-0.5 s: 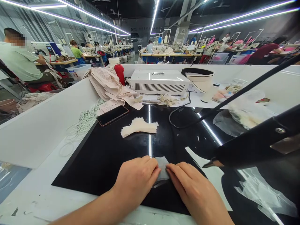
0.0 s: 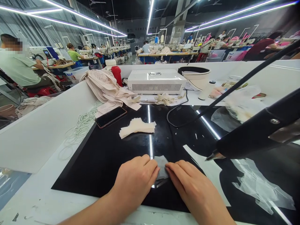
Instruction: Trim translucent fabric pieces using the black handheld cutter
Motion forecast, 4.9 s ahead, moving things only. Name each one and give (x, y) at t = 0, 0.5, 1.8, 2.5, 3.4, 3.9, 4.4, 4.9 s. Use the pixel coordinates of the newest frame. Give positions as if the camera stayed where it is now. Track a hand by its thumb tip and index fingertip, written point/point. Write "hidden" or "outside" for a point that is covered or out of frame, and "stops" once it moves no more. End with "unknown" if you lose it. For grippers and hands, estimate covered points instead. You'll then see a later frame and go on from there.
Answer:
black handheld cutter: (265, 130) (265, 130) (265, 130) (279, 127) (250, 123) (246, 125) (243, 125) (239, 127)
translucent fabric piece: (161, 167) (163, 160) (164, 163) (176, 184) stops
left hand: (154, 163)/(152, 172) (171, 178)/(169, 171) (171, 180)/(167, 167) (180, 199)/(172, 185) stops
right hand: (172, 166)/(167, 170) (172, 169)/(166, 171) (173, 171)/(166, 172) (256, 131)/(248, 107) (203, 145)/(198, 136) (201, 144)/(198, 135) (198, 140)/(198, 131) (196, 144)/(194, 128)

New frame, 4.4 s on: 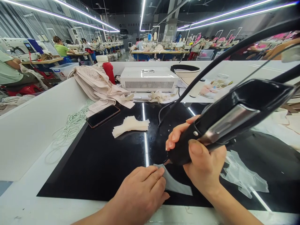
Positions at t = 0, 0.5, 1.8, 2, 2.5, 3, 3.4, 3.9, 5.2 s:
black handheld cutter: (230, 120) (226, 121) (293, 137) (285, 139) (275, 136) (273, 136) (272, 138) (282, 145) hidden
translucent fabric piece: (170, 180) (170, 180) (165, 172) (165, 171) (154, 162) (154, 162) (153, 162) (154, 162) (158, 174)
left hand: (173, 194)/(164, 182) (174, 193)/(166, 181) (167, 188)/(163, 173) (166, 189)/(163, 173) (187, 195)/(181, 178) (186, 195)/(179, 178) (184, 195)/(179, 179) (184, 195)/(179, 179) (140, 186)/(142, 177)
right hand: (189, 136)/(189, 127) (187, 140)/(186, 125) (240, 158)/(238, 135) (241, 156)/(237, 135) (238, 150)/(238, 137) (239, 152)/(235, 135) (239, 151)/(237, 137) (242, 158)/(239, 141) unknown

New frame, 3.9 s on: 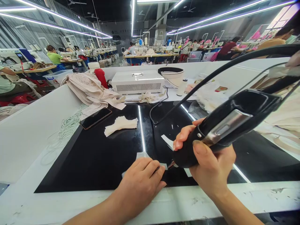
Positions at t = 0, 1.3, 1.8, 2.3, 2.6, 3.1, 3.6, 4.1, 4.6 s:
black handheld cutter: (225, 127) hidden hidden (188, 134) (160, 125) (155, 134) (153, 135) (151, 135) (149, 141)
translucent fabric piece: (143, 156) (146, 166) (146, 166) (146, 167) (138, 175) (137, 176) (136, 177) (136, 180) (135, 176)
left hand: (168, 181)/(165, 168) (130, 177)/(132, 169) (127, 177)/(128, 181) (127, 180)/(130, 179) (128, 182)/(130, 180) (125, 186)/(131, 184) (124, 191)/(131, 186) (125, 191)/(132, 186) (123, 186)/(130, 178)

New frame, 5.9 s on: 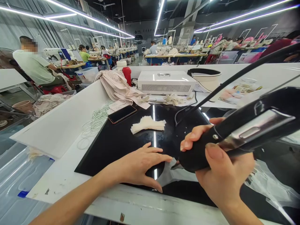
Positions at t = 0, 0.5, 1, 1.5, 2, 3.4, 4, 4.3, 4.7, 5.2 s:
black handheld cutter: (244, 128) (231, 126) (231, 127) (231, 137) (228, 147) (264, 131) (246, 129) (242, 127) (245, 136) (258, 151)
translucent fabric piece: (172, 173) (174, 174) (174, 175) (173, 176) (166, 179) (166, 165) (166, 166) (165, 166) (166, 167) (166, 169)
left hand: (165, 196)/(175, 162) (169, 204)/(175, 160) (169, 205)/(177, 161) (168, 202)/(177, 162) (166, 199)/(177, 163) (163, 162)/(168, 157) (170, 195)/(174, 164) (170, 195)/(175, 164) (170, 194)/(177, 165) (169, 193)/(178, 166)
right hand: (203, 139)/(212, 123) (194, 136)/(204, 122) (194, 136)/(203, 124) (194, 144)/(200, 130) (191, 155)/(195, 137) (212, 136)/(221, 123) (203, 137)/(213, 124) (201, 135)/(212, 124) (201, 144)/(211, 129) (212, 159)/(215, 138)

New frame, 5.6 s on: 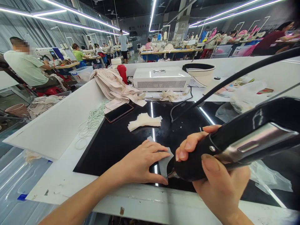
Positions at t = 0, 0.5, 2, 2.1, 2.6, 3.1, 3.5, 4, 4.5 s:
black handheld cutter: (244, 139) (270, 132) (274, 128) (271, 126) (269, 133) (269, 134) (269, 136) (270, 136) (268, 131)
translucent fabric piece: (165, 163) (174, 161) (175, 162) (175, 162) (176, 163) (175, 163) (176, 163) (176, 164) (174, 162)
left hand: (168, 185)/(174, 160) (169, 177)/(171, 166) (169, 182)/(175, 174) (170, 184)/(176, 176) (170, 185)/(177, 179) (169, 184)/(178, 178) (169, 186)/(177, 178) (169, 186)/(178, 178) (167, 171)/(175, 166)
right hand: (201, 151)/(205, 134) (227, 132)/(242, 121) (220, 138)/(229, 122) (216, 137)/(226, 121) (215, 144)/(224, 126) (217, 146)/(225, 128) (218, 146)/(227, 129) (220, 145)/(227, 128) (213, 138)/(224, 125)

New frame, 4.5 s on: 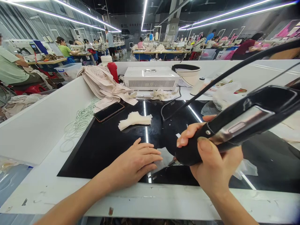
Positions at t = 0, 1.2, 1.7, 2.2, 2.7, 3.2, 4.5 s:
black handheld cutter: (237, 125) (237, 125) (231, 128) (228, 130) (223, 131) (261, 127) (283, 128)
left hand: (157, 167)/(164, 162) (156, 175)/(166, 168) (159, 180)/(166, 168) (160, 182)/(165, 169) (159, 183)/(164, 170) (169, 185)/(172, 168) (164, 182)/(170, 168)
right hand: (194, 133)/(204, 121) (195, 137)/(202, 121) (192, 139)/(199, 124) (191, 142)/(196, 125) (186, 143)/(193, 126) (212, 135)/(221, 122) (228, 130)/(239, 122)

